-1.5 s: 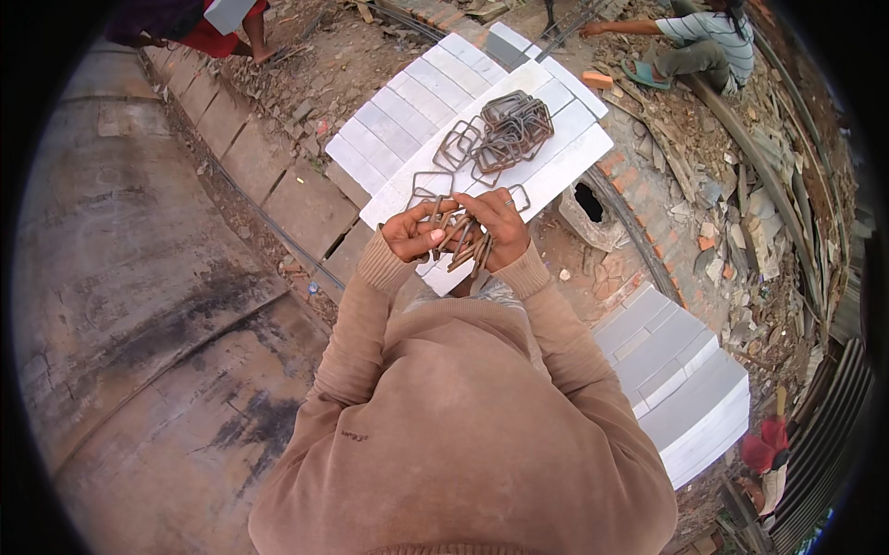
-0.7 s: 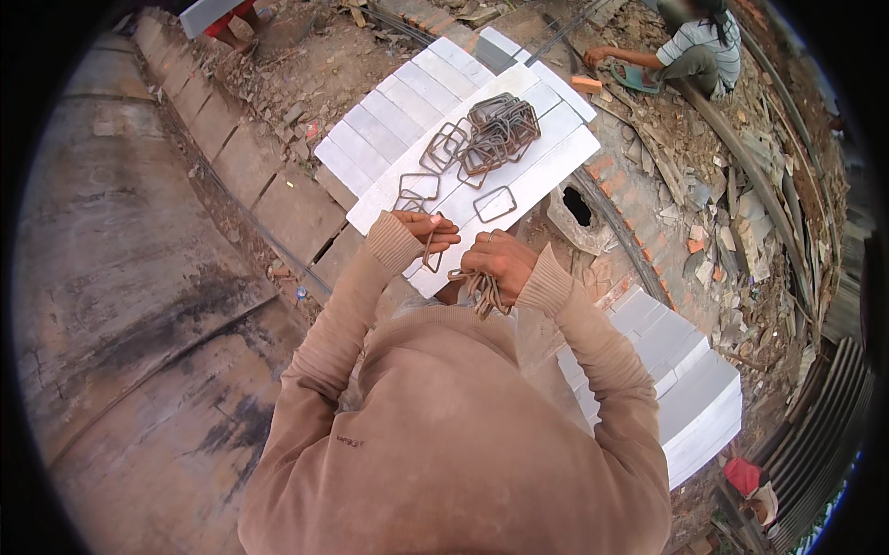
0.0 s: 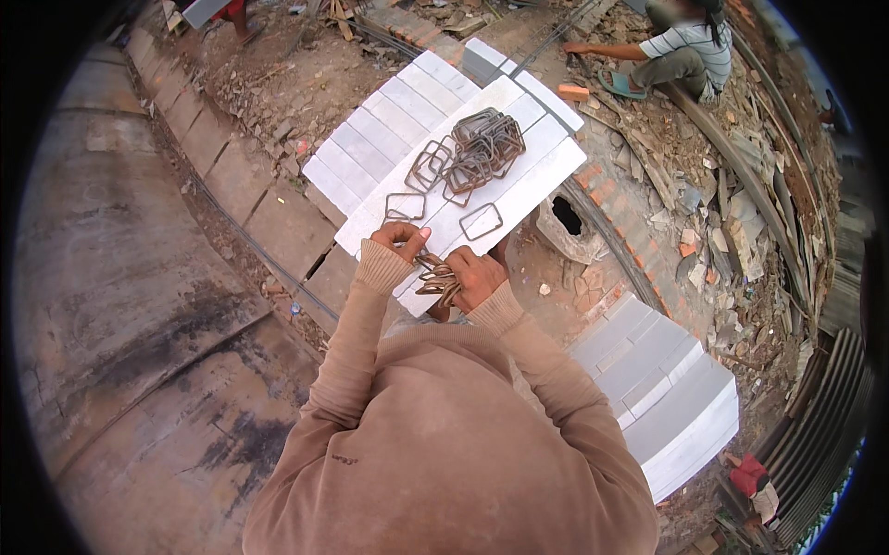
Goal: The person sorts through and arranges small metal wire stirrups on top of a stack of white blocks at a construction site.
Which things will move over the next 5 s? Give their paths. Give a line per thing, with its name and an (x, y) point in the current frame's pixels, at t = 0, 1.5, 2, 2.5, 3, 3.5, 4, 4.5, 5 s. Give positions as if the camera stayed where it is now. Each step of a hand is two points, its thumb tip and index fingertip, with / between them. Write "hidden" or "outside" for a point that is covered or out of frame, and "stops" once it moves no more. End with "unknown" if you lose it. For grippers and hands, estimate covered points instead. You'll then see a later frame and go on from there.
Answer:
handful of rusty wire stirrups: (438, 277) (444, 230) (430, 238) (438, 234) (447, 221) (459, 228) (437, 237) stops
left hand: (430, 232)/(432, 247) (452, 240)/(434, 205) (429, 231)/(409, 207) (434, 254)/(425, 218) (451, 235)/(434, 197) (442, 230)/(437, 202) (426, 229)/(428, 212) (430, 222)/(419, 209) (438, 225)/(425, 205)
right hand: (454, 282)/(454, 269) (458, 228)/(458, 232) (452, 237)/(455, 235) (437, 238)/(446, 241) (457, 215)/(465, 216) (493, 212)/(487, 215) (439, 234)/(451, 225) (441, 242)/(442, 225) (457, 232)/(454, 237)

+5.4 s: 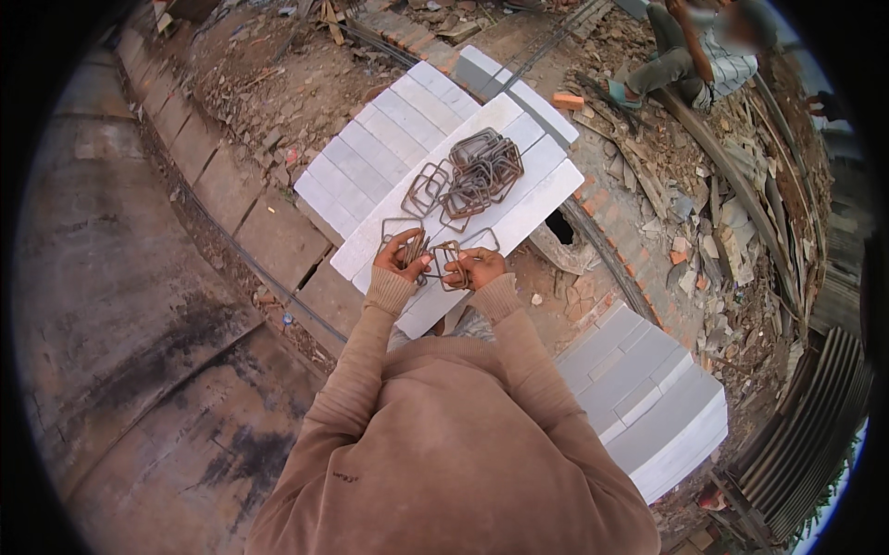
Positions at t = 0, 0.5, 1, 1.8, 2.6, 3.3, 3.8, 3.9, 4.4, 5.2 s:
handful of rusty wire stirrups: (429, 259) (440, 264) (446, 275) (436, 278) (437, 276) (434, 281) (432, 281) (434, 281) (440, 280) (445, 282)
left hand: (429, 257)/(418, 231) (446, 278)/(434, 248) (440, 285)/(433, 251) (429, 272)/(422, 263) (442, 279)/(430, 259) (427, 270)/(420, 258) (423, 270)/(420, 260) (422, 270)/(422, 261) (432, 274)/(426, 262) (427, 275)/(424, 268)
right hand: (460, 253)/(458, 252) (470, 252)/(466, 255) (474, 263)/(469, 266) (441, 289)/(447, 288) (451, 279)/(457, 263) (437, 286)/(445, 277) (434, 280)/(441, 274) (435, 282)/(440, 273) (453, 277)/(451, 268) (457, 285)/(459, 272)

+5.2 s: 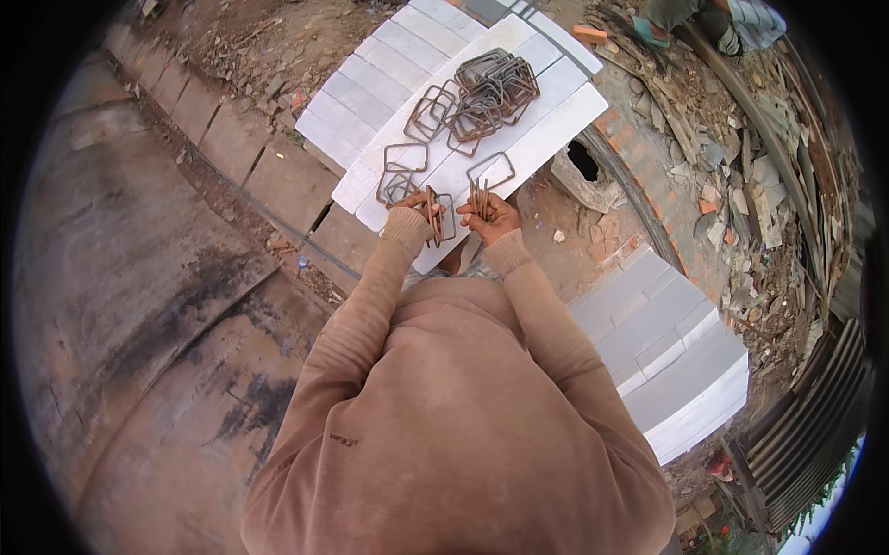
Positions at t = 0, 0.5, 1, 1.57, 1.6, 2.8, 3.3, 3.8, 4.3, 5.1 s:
handful of rusty wire stirrups: (456, 212) (439, 228) (446, 222) (444, 215) (446, 218) (468, 214) (481, 205) (476, 196) (469, 203) (457, 113)
left hand: (437, 205)/(434, 199) (439, 227)/(438, 228) (430, 214)/(437, 208) (445, 206)/(441, 208) (445, 208)/(440, 209) (462, 212)/(453, 208) (460, 203)/(458, 191) (467, 211)/(469, 194) (460, 197)/(454, 184) (354, 251)/(355, 250)
right hand: (468, 215)/(470, 201) (464, 225)/(455, 211) (441, 225)/(447, 218) (451, 227)/(449, 219) (452, 230)/(449, 223) (470, 208)/(473, 200) (481, 199)/(486, 189) (475, 198)/(478, 182) (462, 209)/(460, 192) (464, 134)/(474, 111)

